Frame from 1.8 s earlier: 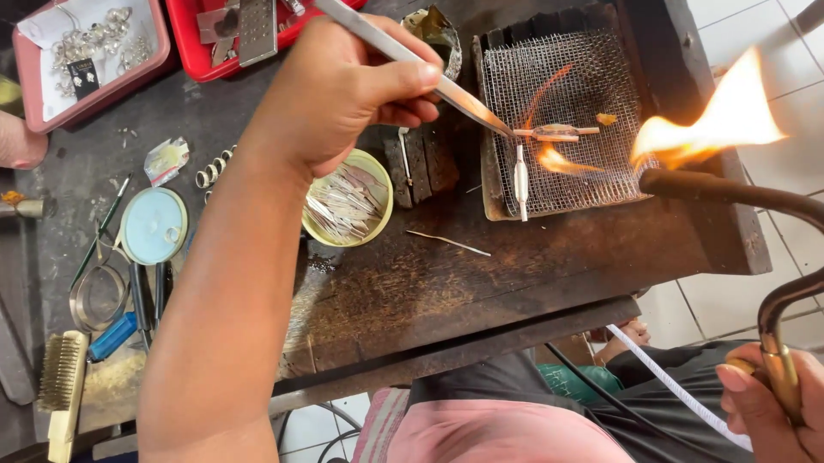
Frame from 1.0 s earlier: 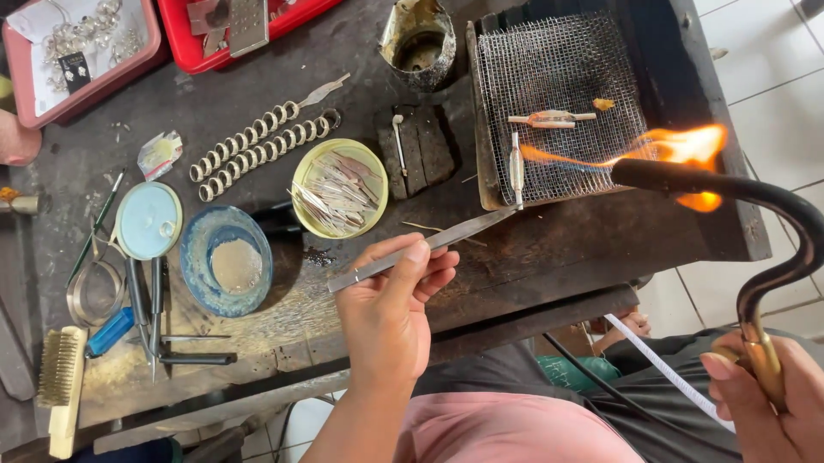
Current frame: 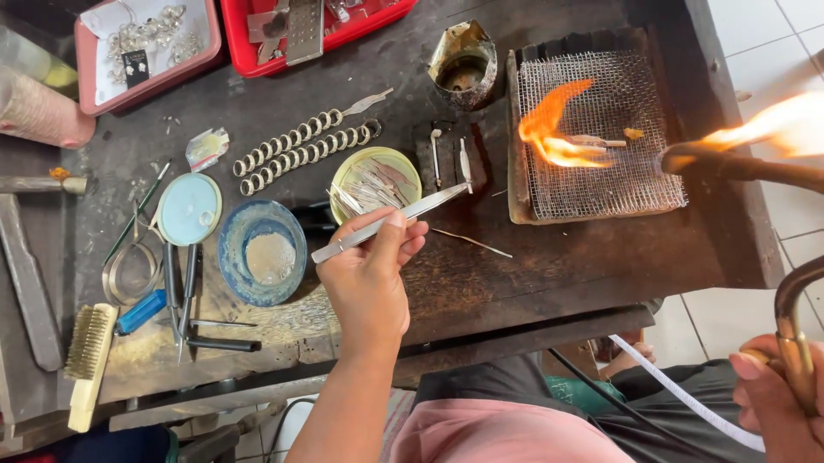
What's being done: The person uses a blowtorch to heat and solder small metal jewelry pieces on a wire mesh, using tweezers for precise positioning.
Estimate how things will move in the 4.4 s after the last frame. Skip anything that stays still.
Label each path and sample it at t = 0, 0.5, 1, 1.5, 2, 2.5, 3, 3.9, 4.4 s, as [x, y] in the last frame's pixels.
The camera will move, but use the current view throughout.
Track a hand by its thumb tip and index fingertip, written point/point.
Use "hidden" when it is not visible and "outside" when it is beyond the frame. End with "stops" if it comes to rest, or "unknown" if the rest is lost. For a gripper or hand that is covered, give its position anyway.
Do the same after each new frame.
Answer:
metal tweezers: [393, 220] [432, 204] [480, 190] [474, 181] [471, 176] [475, 174] [470, 175] [471, 161] [475, 142]
curved-neck blowtorch: [801, 177] outside outside outside outside outside outside outside outside
left hand: [399, 216]/[401, 213] [440, 209]/[437, 191] [490, 199]/[489, 175] [489, 189]/[489, 168] [487, 181]/[486, 159] [488, 177]/[488, 162] [483, 175]/[483, 159] [492, 165]/[495, 149] [501, 147]/[504, 135]
right hand: [743, 359]/[746, 354] [773, 356]/[766, 361] [757, 359]/[752, 366] [766, 352]/[762, 348] [746, 347]/[744, 344] [741, 347]/[737, 353] [746, 355]/[741, 358] [733, 352]/[730, 355] [736, 352]/[732, 357]

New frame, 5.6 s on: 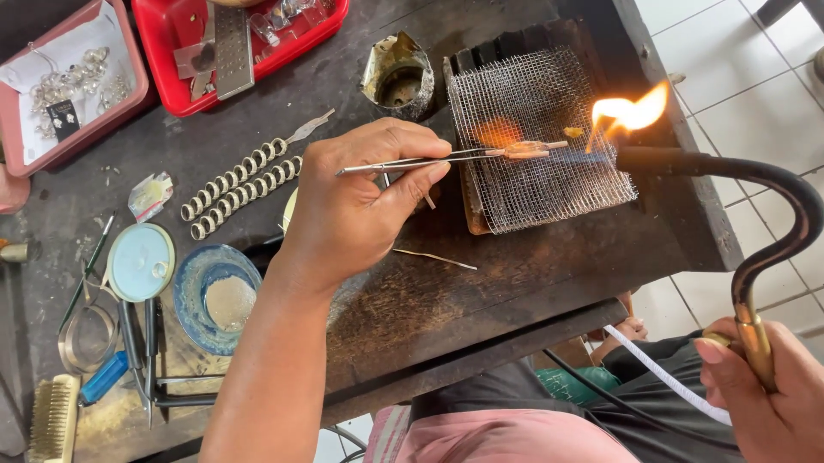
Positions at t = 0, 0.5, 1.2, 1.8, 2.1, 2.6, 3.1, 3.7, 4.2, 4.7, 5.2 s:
metal tweezers: [417, 162] [418, 205] [486, 296] [505, 284] [502, 284] [486, 283] [492, 280] [466, 295] [473, 291] [482, 280] [484, 278]
curved-neck blowtorch: [791, 186] [805, 188] [742, 245] [795, 224] [805, 226] [795, 228] [796, 227] [794, 218] [801, 224] [814, 271] [797, 281]
leaf-shaped silver piece: [525, 150] [521, 163] [531, 183] [532, 179] [531, 180] [531, 179] [530, 180] [530, 180] [540, 180] stops
left hand: [447, 166]/[448, 156] [438, 201]/[437, 191] [498, 297]/[489, 285] [519, 277]/[515, 267] [516, 276]/[515, 266] [498, 273]/[493, 261] [506, 270]/[501, 261] [476, 292]/[467, 280] [488, 290]/[482, 278] [493, 287]/[488, 275] [495, 281]/[489, 270]
right hand: [706, 343]/[706, 344] [714, 348]/[713, 350] [710, 375]/[719, 372] [724, 363]/[728, 365] [727, 365]/[730, 366] [720, 362]/[722, 366] [718, 361]/[722, 363] [716, 360]/[718, 357] [717, 361]/[721, 356] [765, 394]/[776, 390] [750, 394]/[760, 381]

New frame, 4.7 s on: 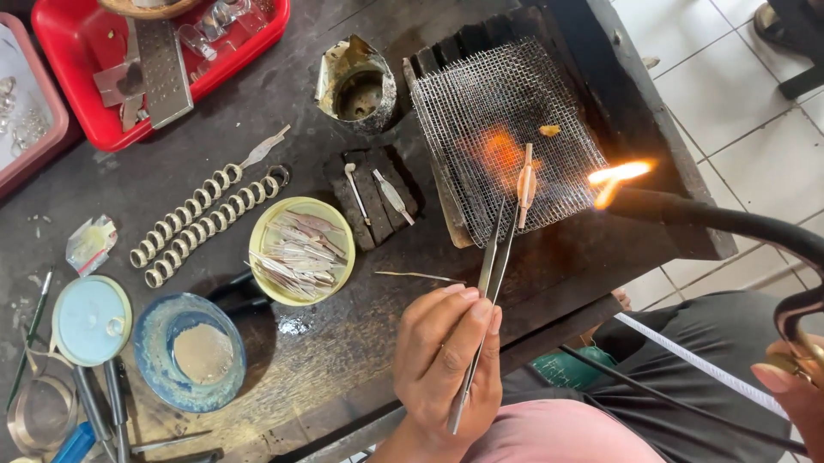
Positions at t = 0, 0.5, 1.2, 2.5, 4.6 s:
metal tweezers: [483, 315] [485, 311] [482, 312] [508, 268] [464, 335]
curved-neck blowtorch: [796, 239] [784, 254] [800, 241] outside [810, 168]
left hand: [495, 319]/[489, 310] [496, 312]/[490, 304] [496, 312]/[488, 300] [517, 258]/[516, 248] [479, 334]/[468, 324]
right hand: [762, 367]/[771, 360] [751, 372]/[758, 356] [757, 370]/[763, 355] [754, 360]/[763, 345] [791, 360]/[780, 338]

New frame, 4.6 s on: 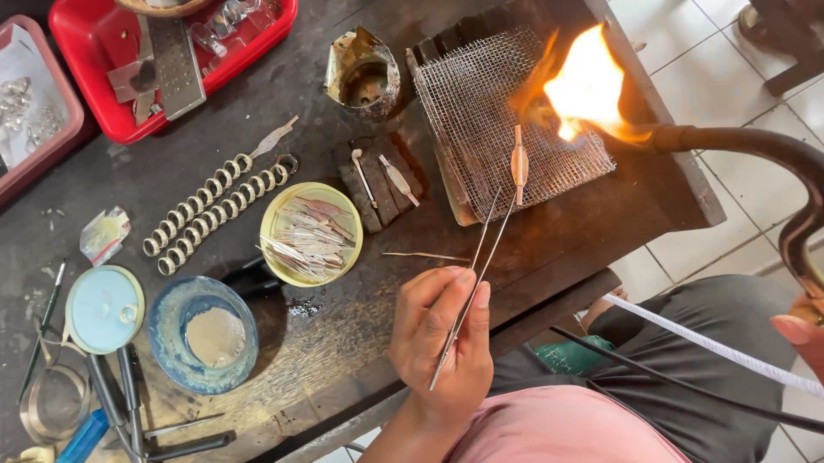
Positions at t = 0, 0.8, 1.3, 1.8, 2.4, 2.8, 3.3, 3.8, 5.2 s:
metal tweezers: [469, 291] [482, 281] [487, 276] [490, 275] [500, 274] [504, 275] [505, 275] [498, 261] [465, 208]
curved-neck blowtorch: [794, 154] [789, 179] [753, 217] [755, 217] [751, 226] [753, 223] [758, 207] [785, 174] [769, 204]
left hand: [482, 290]/[472, 278] [493, 288]/[483, 269] [497, 282]/[490, 265] [500, 280]/[493, 263] [507, 280]/[504, 266] [513, 281]/[511, 270] [512, 282]/[512, 270] [509, 264]/[504, 249] [477, 217]/[473, 198]
right hand: [783, 340]/[772, 319] [753, 331]/[764, 338] [739, 349]/[749, 330] [737, 346]/[744, 335] [731, 350]/[742, 334] [732, 347]/[741, 334] [732, 341]/[743, 322] [741, 328]/[746, 321] [739, 331]/[748, 319]

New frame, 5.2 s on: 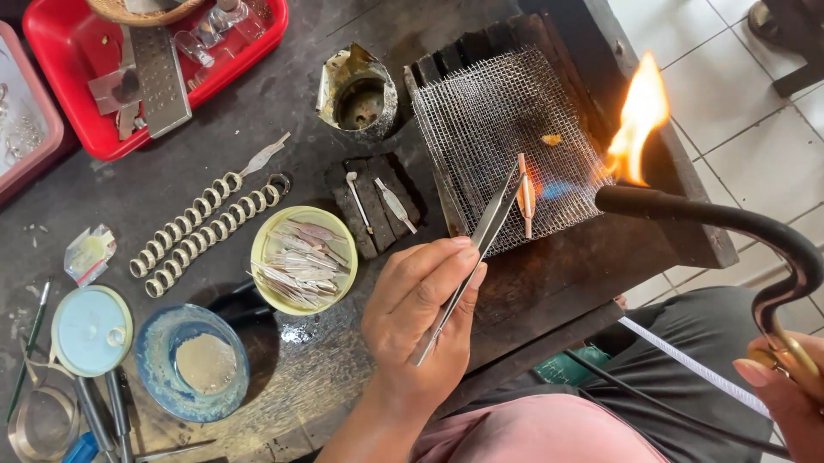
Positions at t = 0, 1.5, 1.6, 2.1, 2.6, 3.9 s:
metal tweezers: [467, 264] [454, 314] [471, 325] [478, 327] [484, 315] [477, 290]
curved-neck blowtorch: [783, 238] [792, 245] [759, 268] [790, 255] [804, 205] [792, 202]
left hand: [480, 270]/[476, 256] [466, 323]/[451, 308] [480, 337]/[468, 321] [489, 336]/[479, 326] [494, 322]/[484, 310] [484, 301]/[475, 285]
right hand: [746, 369]/[756, 354] [752, 376]/[756, 360] [741, 385]/[751, 361] [745, 385]/[756, 369] [773, 375]/[777, 355] [772, 358]/[774, 339]

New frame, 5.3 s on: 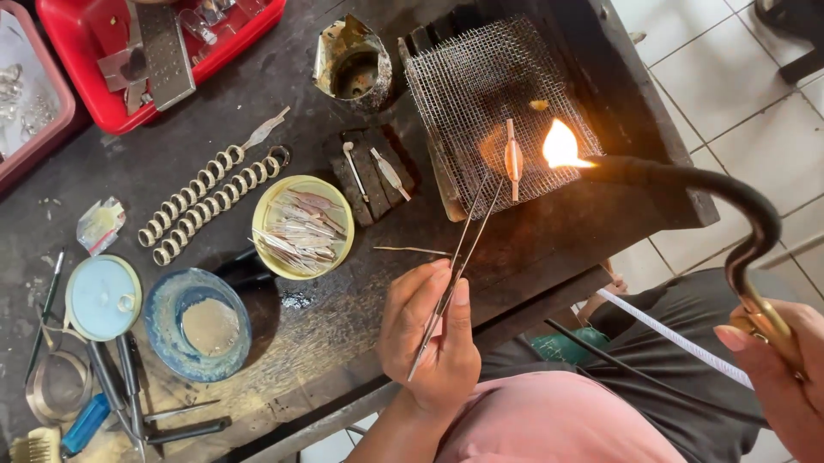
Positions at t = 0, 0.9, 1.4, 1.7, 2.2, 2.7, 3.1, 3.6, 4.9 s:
metal tweezers: [453, 279] [377, 296] [331, 314] [334, 310] [333, 315] [412, 243] [397, 234] [415, 301] [415, 300]
curved-neck blowtorch: [747, 199] [759, 157] [767, 156] [773, 155] [784, 153] [777, 174] [773, 185] [721, 225] [711, 218]
thin solder wire: [415, 250] [415, 250] [415, 250] [415, 249] [419, 226] [484, 137] [468, 136] [488, 206] [489, 202]
left hand: [461, 288]/[446, 276] [382, 315]/[365, 294] [318, 317]/[326, 315] [322, 314]/[328, 309] [331, 317]/[326, 307] [421, 243]/[409, 235] [398, 246]/[383, 235] [421, 306]/[407, 301] [420, 307]/[406, 302]
right hand: [727, 339]/[734, 323] [742, 328]/[746, 325] unknown

